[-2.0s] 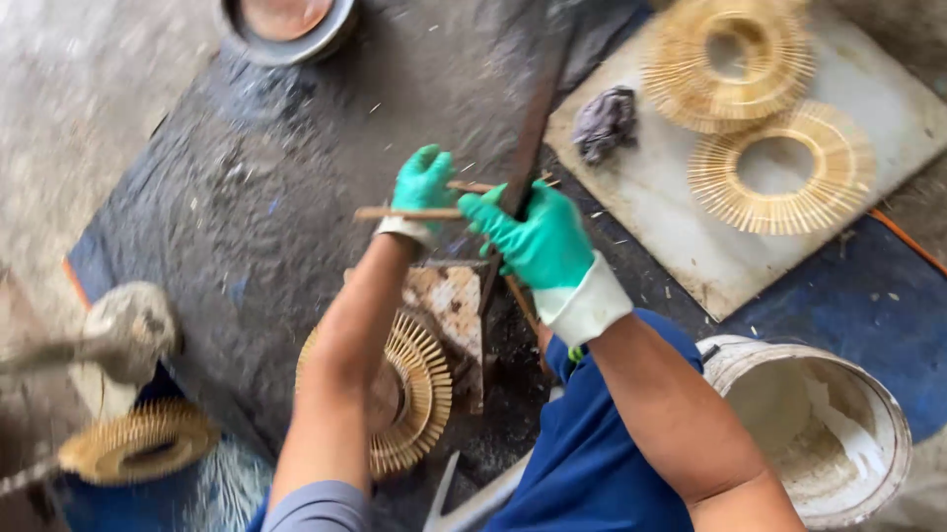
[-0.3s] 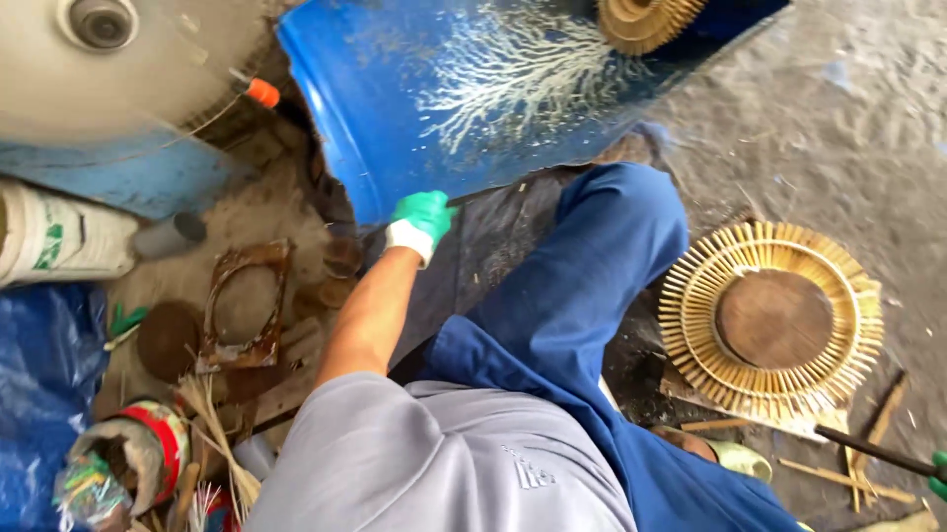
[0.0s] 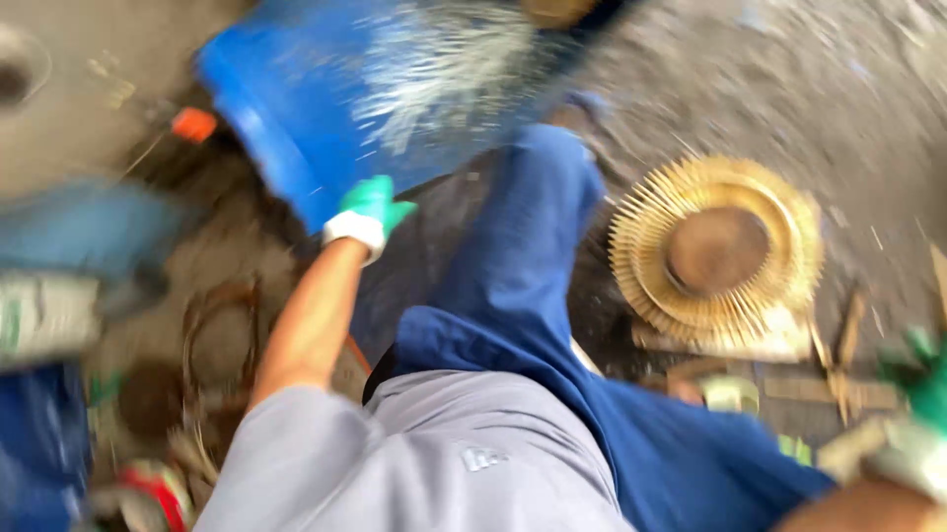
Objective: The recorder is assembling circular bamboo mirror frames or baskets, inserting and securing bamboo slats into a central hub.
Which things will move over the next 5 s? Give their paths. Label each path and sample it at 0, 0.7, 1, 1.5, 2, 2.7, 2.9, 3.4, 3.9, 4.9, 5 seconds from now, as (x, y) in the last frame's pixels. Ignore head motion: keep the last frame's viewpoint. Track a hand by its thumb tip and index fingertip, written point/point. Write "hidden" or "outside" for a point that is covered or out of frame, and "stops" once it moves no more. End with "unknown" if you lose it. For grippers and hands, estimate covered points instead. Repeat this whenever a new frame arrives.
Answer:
spoked bamboo ring with brown wooden hub: (716, 251) (771, 237) (765, 226) (760, 223) (761, 221) (762, 227) (758, 224) (754, 224) (759, 233) stops
long dark metal file: hidden (879, 352) (840, 338) (860, 352) (830, 332) (832, 337) (832, 337) (852, 358) (725, 395) (725, 396) (733, 399)
pair of thin bamboo slats: hidden (800, 323) (784, 313) (799, 312) (776, 310) (779, 313) (775, 315) (816, 324) (725, 364) (720, 366) (728, 367)
left hand: (411, 202)/(387, 188) (737, 279)/(774, 197) (735, 269)/(769, 186) (718, 264)/(779, 202) (718, 264)/(782, 212) (716, 268)/(789, 211) (708, 263)/(780, 220) (708, 264)/(775, 228) (707, 269)/(777, 236) (700, 266)/(773, 247) (708, 271)/(777, 243)

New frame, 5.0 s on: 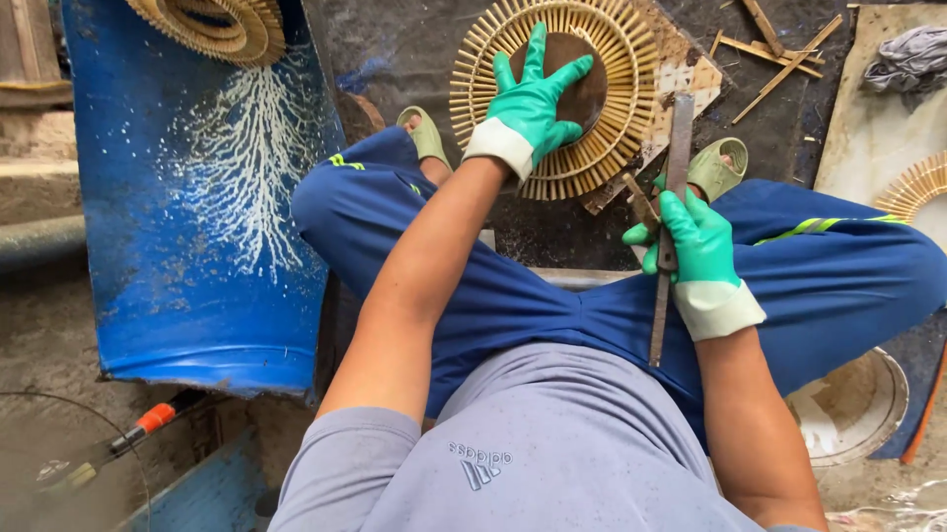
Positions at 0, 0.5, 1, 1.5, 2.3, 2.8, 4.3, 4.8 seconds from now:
long dark metal file: (670, 225) (752, 115) (719, 110) (720, 116) (649, 246) (652, 233) (723, 103) (731, 100)
pair of thin bamboo slats: (642, 205) (678, 129) (654, 133) (661, 125) (628, 224) (625, 213) (677, 116) (683, 112)
left hand: (568, 144)/(587, 70) (572, 140)/(583, 77) (566, 137)/(580, 73) (572, 129)/(578, 45) (574, 128)/(582, 44) (571, 138)/(588, 60) (575, 141)/(590, 56) (583, 140)/(586, 52)
right hand: (662, 202)/(645, 197) (695, 125)/(721, 121) (668, 128)/(697, 125) (683, 121)/(707, 118) (644, 213)/(628, 208) (646, 199)/(635, 192) (683, 112)/(724, 97) (691, 108)/(729, 101)

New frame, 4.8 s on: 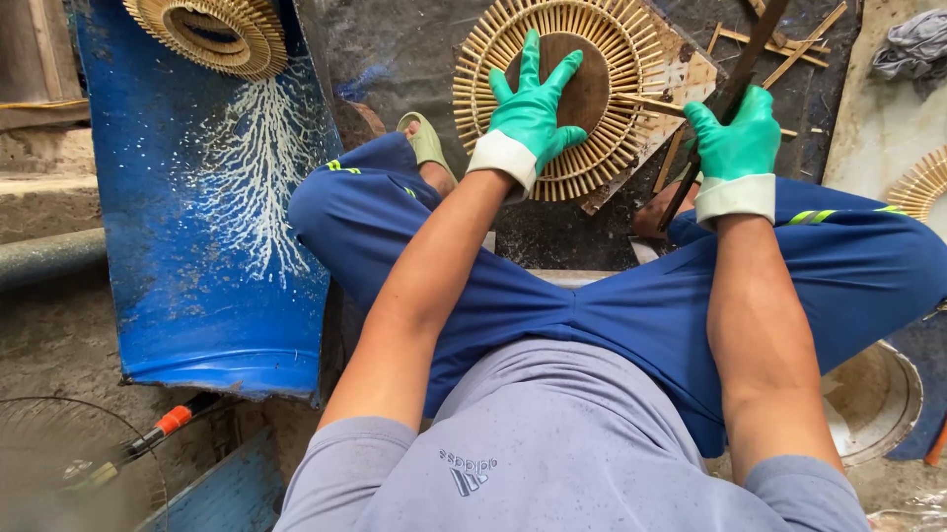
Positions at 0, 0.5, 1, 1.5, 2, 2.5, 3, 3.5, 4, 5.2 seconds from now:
long dark metal file: (729, 98) (723, 103) (720, 100) (720, 101) (812, 204) (768, 202) (779, 212) (763, 194) (795, 155) (780, 108)
pair of thin bamboo slats: (681, 111) (676, 121) (674, 114) (674, 122) (649, 159) (632, 173) (640, 168) (643, 167) (657, 151) (657, 108)
left hand: (579, 142)/(579, 55) (570, 147)/(586, 64) (578, 148)/(582, 65) (580, 145)/(586, 71) (573, 147)/(576, 62) (569, 147)/(580, 64) (560, 150)/(579, 69) (545, 153)/(583, 94) (548, 151)/(583, 104) (563, 146)/(568, 73)
right hand: (689, 107)/(727, 99) (685, 116)/(719, 108) (680, 112)/(712, 108) (679, 117)/(712, 110) (673, 152)/(687, 130) (646, 164)/(648, 151) (654, 163)/(659, 153) (657, 162)/(661, 149) (679, 142)/(689, 131) (690, 89)/(708, 85)

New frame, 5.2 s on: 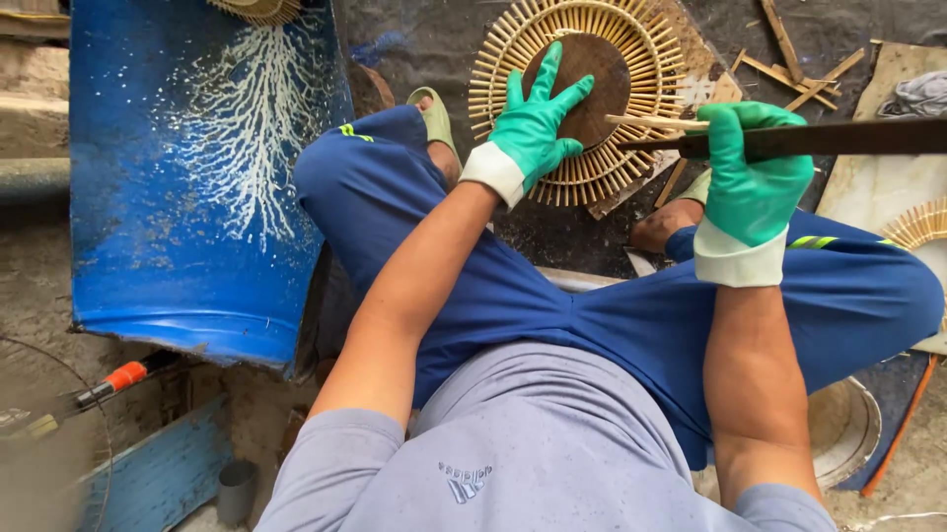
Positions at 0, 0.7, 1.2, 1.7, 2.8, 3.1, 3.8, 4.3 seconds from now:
spoked bamboo ring with brown wooden hub: (577, 92) (574, 92) (579, 92) (580, 87) (601, 108) (726, 103) (593, 84) (558, 91)
long dark metal file: (806, 140) (776, 107) (766, 109) (762, 101) (678, 101) (788, 61) (829, 151) (735, 203)
pair of thin bamboo slats: (688, 124) (706, 123) (693, 136) (697, 124) hidden hidden (679, 168) (679, 168)
left hand: (576, 149)/(591, 75) (574, 154)/(587, 78) (562, 149)/(594, 83) (584, 146)/(597, 67) (498, 77)/(528, 92) (714, 128)/(737, 89) (594, 90)/(612, 55) (578, 147)/(597, 44)
right hand: (721, 109)/(738, 107) (723, 117)/(749, 122) (703, 128)/(734, 129) (711, 117)/(738, 119) (648, 115)/(656, 100) (736, 106)/(715, 89) (865, 130)/(835, 113) (749, 182)/(739, 155)

